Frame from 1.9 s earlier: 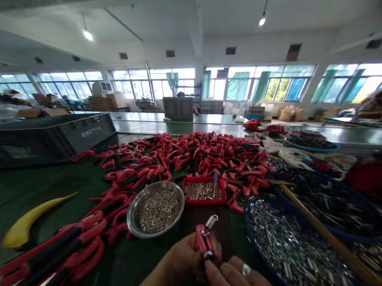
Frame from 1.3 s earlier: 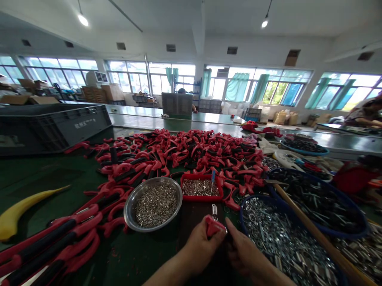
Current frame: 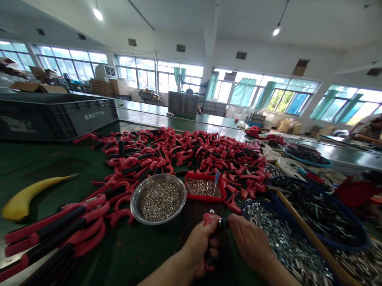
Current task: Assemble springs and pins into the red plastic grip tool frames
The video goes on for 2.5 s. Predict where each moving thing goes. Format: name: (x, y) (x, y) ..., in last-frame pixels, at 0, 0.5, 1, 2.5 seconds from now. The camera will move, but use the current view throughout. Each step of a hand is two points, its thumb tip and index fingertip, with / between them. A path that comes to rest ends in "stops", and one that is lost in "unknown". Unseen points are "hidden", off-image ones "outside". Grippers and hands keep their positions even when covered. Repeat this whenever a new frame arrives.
wooden-handled hammer: (306, 230) (306, 230) (306, 230) (307, 216)
left hand: (220, 216)/(217, 223) (219, 215)/(219, 224) (231, 247)/(215, 231) (208, 188)/(206, 188)
right hand: (224, 218)/(225, 234) (229, 221)/(229, 243) (231, 224)/(231, 250) (310, 230)/(306, 226)

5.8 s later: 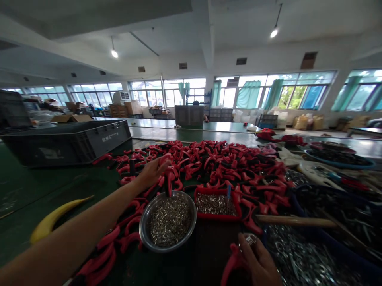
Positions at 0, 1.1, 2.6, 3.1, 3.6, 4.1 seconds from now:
red and black grip handle with spring: hidden (232, 270) (218, 278) (222, 271) (233, 273) (220, 266)
red forked grip frame: (168, 176) (213, 240) (211, 269) (219, 240) (231, 245) (222, 245)
left hand: (170, 166)/(169, 170) (212, 229)/(221, 233) (214, 259)/(215, 284) outside/(210, 228) outside/(229, 231) (210, 201)/(208, 198)

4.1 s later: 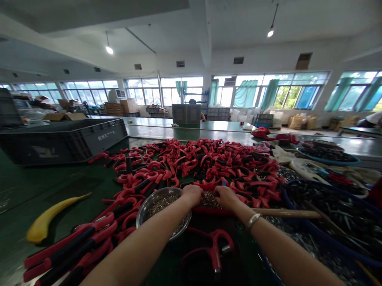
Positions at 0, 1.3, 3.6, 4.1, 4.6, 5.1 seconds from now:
red and black grip handle with spring: (214, 256) (216, 256) (219, 255) (218, 254) (219, 256) (220, 247)
red forked grip frame: (216, 237) (218, 237) (221, 236) (216, 235) (219, 235) (217, 263)
wooden-handled hammer: (284, 213) (284, 213) hidden hidden (306, 248) (311, 239)
left hand: (205, 196)/(203, 193) (215, 237)/(213, 234) outside/(218, 230) outside/(212, 221) (215, 275)/(217, 238) (222, 250)/(223, 254)
right hand: (212, 196)/(212, 192) (239, 246)/(223, 238) unknown

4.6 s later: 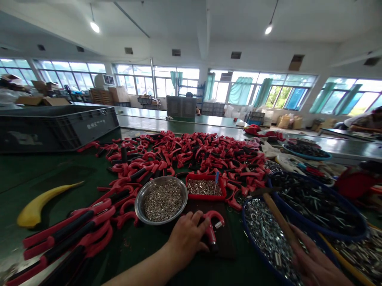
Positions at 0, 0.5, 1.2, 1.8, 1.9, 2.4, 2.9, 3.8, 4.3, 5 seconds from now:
red and black grip handle with spring: (211, 234) (214, 225) (202, 218) (199, 216) (199, 216) (198, 216) (198, 217) (198, 216) (198, 215) (192, 221)
red forked grip frame: (211, 218) (211, 238) (210, 228) (208, 229) (208, 229) (207, 230) (207, 232) (209, 230) stops
wooden-handled hammer: (282, 224) (285, 217) stops
blue-handled awl: (217, 178) (217, 178) (218, 174) (224, 205) (226, 206) (222, 214) (218, 205) (230, 201) (233, 183) (213, 174)
left hand: (207, 248)/(210, 219) (216, 225)/(216, 229) (200, 219)/(199, 207) (199, 221)/(195, 206) (199, 221)/(195, 205) (199, 218)/(195, 206) (192, 214)/(195, 205) (198, 221)/(194, 206) (200, 224)/(195, 205) (164, 205)/(163, 205)
right hand: (292, 240)/(291, 228) (231, 222)/(223, 209) (212, 177)/(215, 173) (217, 209)/(219, 207) (216, 212)/(219, 208) (211, 215)/(215, 211) (207, 211)/(213, 209) (219, 203)/(223, 201) (221, 184)/(226, 184) (172, 199)/(174, 194)

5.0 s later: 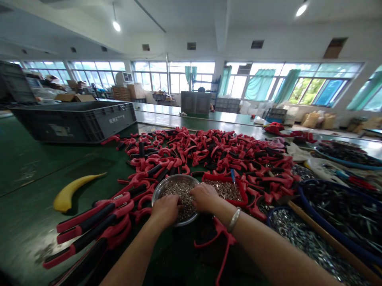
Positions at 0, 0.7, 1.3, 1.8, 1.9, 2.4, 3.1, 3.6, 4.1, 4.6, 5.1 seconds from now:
red and black grip handle with spring: (213, 231) (213, 231) (213, 231) (223, 227) (223, 227) (223, 227) (221, 225) (220, 224) (219, 225) (220, 226) (225, 232)
left hand: (180, 205)/(179, 205) (181, 200)/(183, 199) (192, 202)/(193, 203) (222, 229)/(223, 231) (223, 229)/(224, 231) (222, 230)/(223, 230) (221, 230)/(221, 232) (220, 230)/(220, 232) (220, 230)/(220, 230) (222, 229)/(222, 231) (230, 221)/(224, 227)
right hand: (189, 200)/(191, 195) (194, 199)/(190, 197) (228, 209)/(227, 207) (241, 220)/(242, 218) (242, 220)/(241, 219) (245, 222)/(244, 220) (247, 224)/(245, 222) (237, 216)/(234, 214) (236, 216)/(232, 217) (240, 220)/(232, 214) (227, 220)/(226, 221)

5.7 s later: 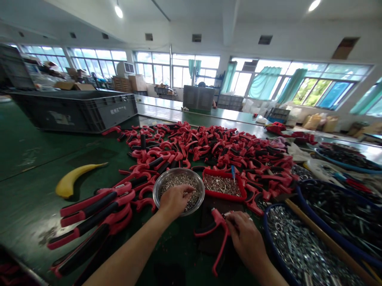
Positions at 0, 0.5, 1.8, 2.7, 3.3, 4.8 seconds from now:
red and black grip handle with spring: (215, 220) (215, 219) (216, 218) (214, 217) (215, 217) (231, 227)
red forked grip frame: (227, 234) (226, 232) (226, 231) (223, 230) (225, 231) (235, 235)
left hand: (192, 194)/(194, 192) (208, 208)/(207, 209) (211, 218)/(212, 221) (212, 219)/(211, 222) (212, 219)/(212, 222) (226, 216)/(227, 217)
right hand: (228, 220)/(226, 221) (232, 227)/(223, 222) (235, 220)/(222, 217) (229, 221)/(225, 221) (235, 226)/(222, 219) (246, 228)/(239, 228)

